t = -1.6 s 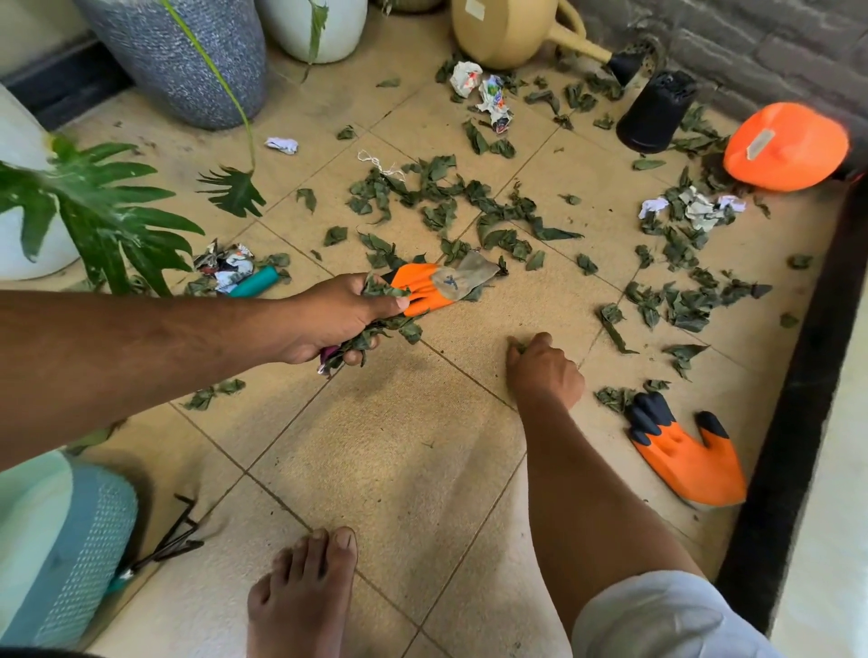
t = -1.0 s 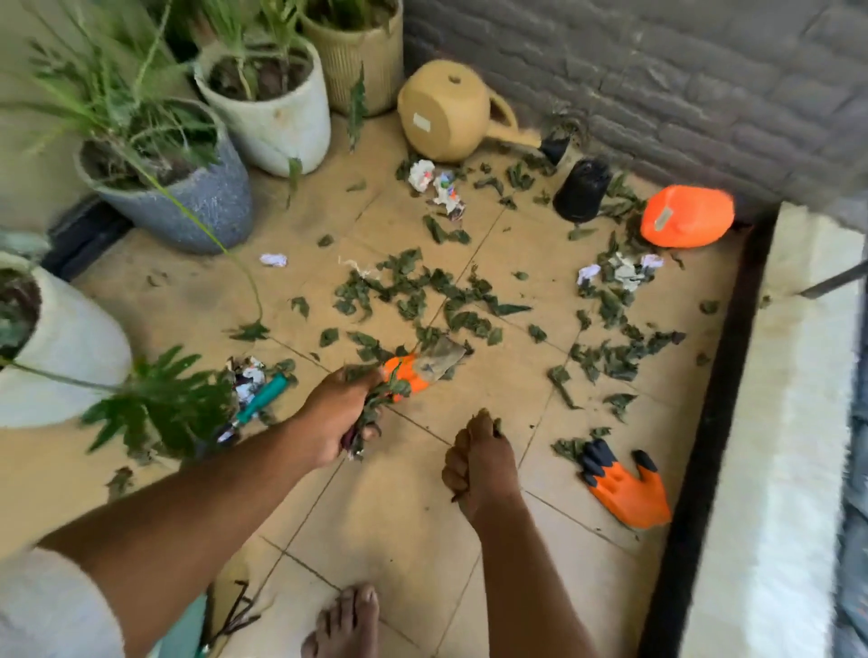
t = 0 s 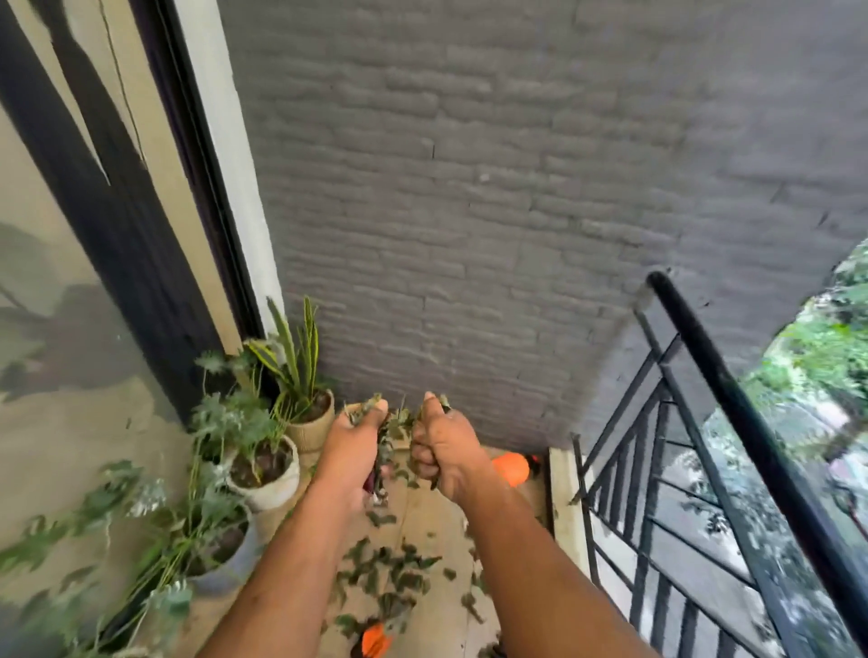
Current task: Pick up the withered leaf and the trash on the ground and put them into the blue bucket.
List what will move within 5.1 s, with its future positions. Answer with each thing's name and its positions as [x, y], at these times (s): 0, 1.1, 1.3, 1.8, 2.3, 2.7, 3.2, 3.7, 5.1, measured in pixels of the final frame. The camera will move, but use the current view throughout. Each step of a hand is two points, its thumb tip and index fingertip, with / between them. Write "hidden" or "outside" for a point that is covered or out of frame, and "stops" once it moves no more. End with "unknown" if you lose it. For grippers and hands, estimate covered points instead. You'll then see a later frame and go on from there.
bunch of withered leaves with a pink wrapper: [380, 437] [216, 543] outside hidden hidden hidden hidden hidden hidden
left hand: [384, 397]/[380, 410] [190, 500]/[196, 510] [66, 657]/outside unknown
right hand: [428, 396]/[427, 423] [243, 450]/[250, 482] [133, 577]/[145, 621] outside unknown

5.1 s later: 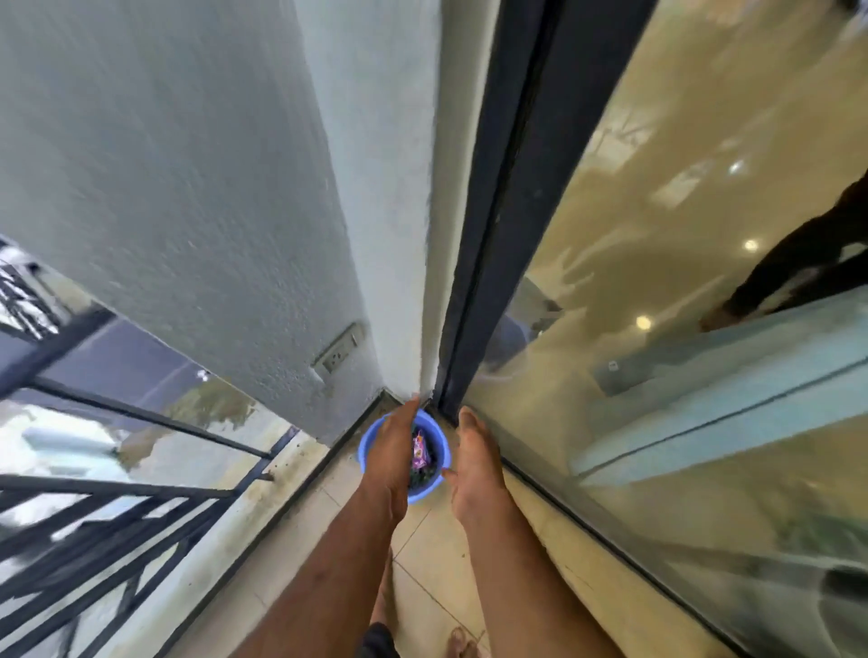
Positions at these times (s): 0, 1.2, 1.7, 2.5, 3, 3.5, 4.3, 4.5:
right hand: [462, 416]/[452, 415] outside unknown

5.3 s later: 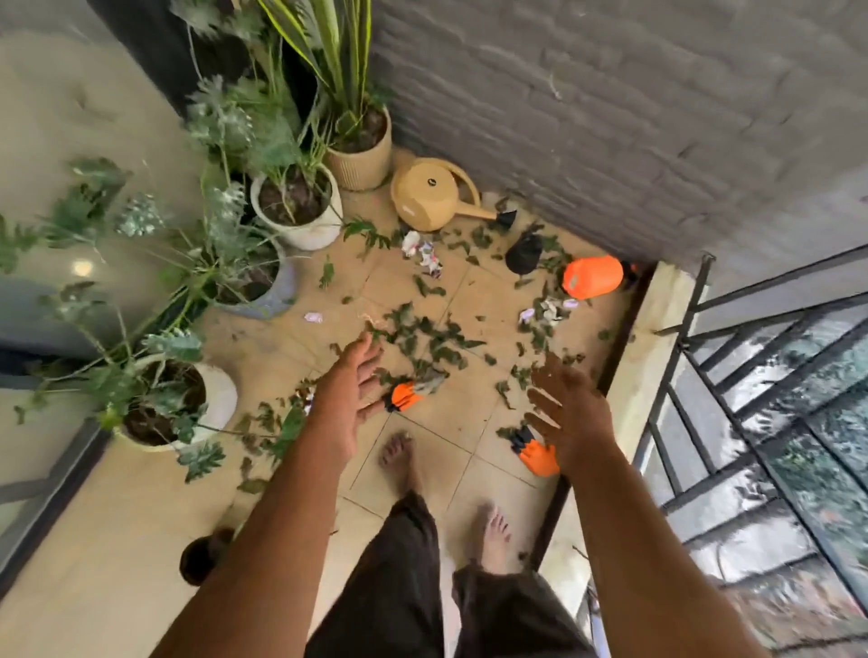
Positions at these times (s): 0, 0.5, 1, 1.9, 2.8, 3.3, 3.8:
orange and grey gardening glove: [408, 393] [408, 393] [408, 393] [403, 380] [389, 390] [386, 390] [367, 419]
left hand: [371, 338]/[387, 347] [390, 370]/[396, 371] [406, 391]/[402, 391] [397, 386]/[397, 382] [371, 399]/[376, 390] [367, 398]/[371, 385] [356, 427]/[350, 420]
right hand: [560, 380]/[542, 367] [473, 380]/[467, 370] [419, 364]/[407, 356] [419, 386]/[410, 372] [419, 377]/[395, 364] [404, 352]/[396, 347] [416, 338]/[411, 337]

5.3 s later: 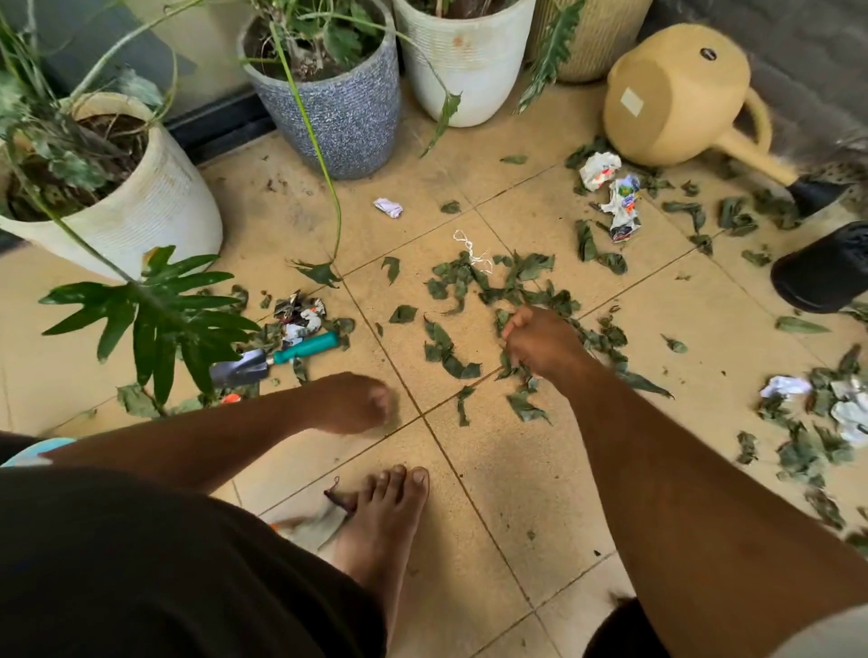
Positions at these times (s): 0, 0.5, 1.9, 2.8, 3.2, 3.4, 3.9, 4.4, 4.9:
bunch of withered green leaves: [450, 355] [471, 369] [465, 369] hidden hidden hidden hidden [429, 395] [437, 342]
left hand: [411, 451]/[404, 406] [463, 425]/[474, 354] [448, 368]/[461, 360] [468, 454]/[442, 391] [422, 471]/[430, 450] [432, 479]/[435, 453] [468, 348]/[445, 362] [452, 370]/[433, 384] [423, 317]/[444, 345]
right hand: [512, 352]/[507, 342] [539, 420]/[550, 411] [461, 365]/[458, 368] [434, 318]/[425, 344] [442, 322]/[460, 295] [453, 321]/[476, 283] [549, 358]/[560, 299] [543, 369]/[524, 358] [447, 328]/[453, 312]

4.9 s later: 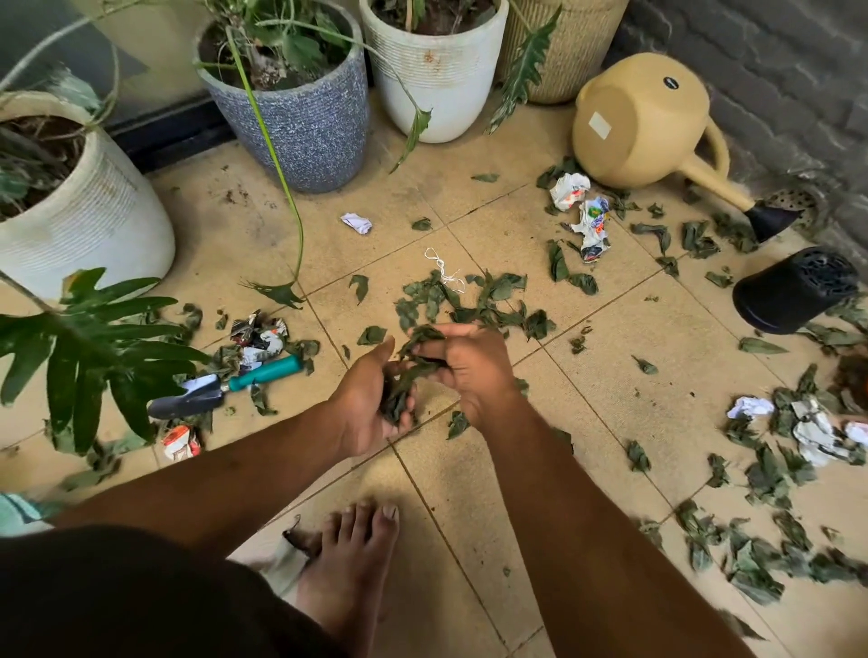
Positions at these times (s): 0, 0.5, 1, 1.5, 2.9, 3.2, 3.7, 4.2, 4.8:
bunch of withered green leaves: [404, 376] [383, 370] [385, 390] [380, 397] [340, 423] [346, 421] [356, 420] [345, 428] [362, 426]
left hand: [392, 342]/[414, 371] [392, 485]/[378, 457] [404, 488]/[393, 455] [399, 354]/[393, 369] [359, 383]/[356, 394] [364, 379]/[358, 394] [375, 380]/[371, 396] [363, 389]/[357, 403] [383, 385]/[379, 403]
right hand: [417, 355]/[423, 337] [390, 385]/[381, 374] [400, 387]/[400, 344] [485, 361]/[492, 361] [453, 372]/[454, 332] [453, 390]/[457, 366] [506, 386]/[511, 389] [436, 408]/[459, 399] [489, 341]/[470, 372]

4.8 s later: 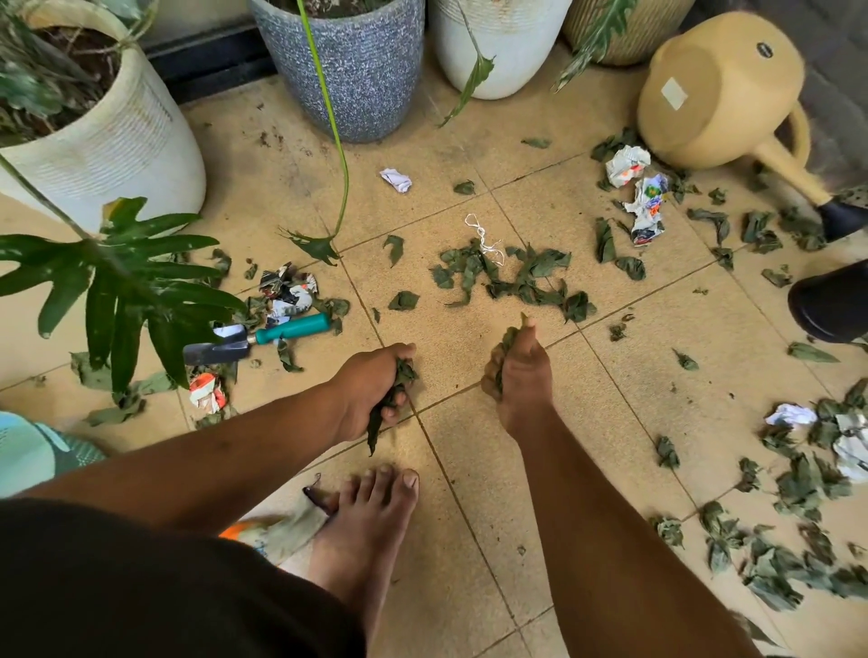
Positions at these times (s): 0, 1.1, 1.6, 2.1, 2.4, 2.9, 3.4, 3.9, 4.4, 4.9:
bunch of withered green leaves: [391, 393] [427, 358] [428, 372] [394, 359] [392, 361] [391, 378] [392, 385] [434, 382] [436, 408] [428, 394]
left hand: [415, 353]/[410, 371] [443, 333]/[466, 339] [425, 471]/[414, 424] [431, 294]/[421, 323] [407, 313]/[399, 330] [407, 327]/[401, 344] [411, 332]/[403, 354] [452, 346]/[451, 368] [458, 364]/[442, 385] [447, 345]/[442, 368]
right hand: [532, 319]/[508, 349] [470, 335]/[452, 335] [479, 308]/[497, 281] [516, 295]/[552, 252] [512, 314]/[515, 296] [478, 366]/[481, 354] [505, 394]/[530, 391] [469, 365]/[469, 353] [496, 343]/[458, 363] [471, 341]/[452, 353]

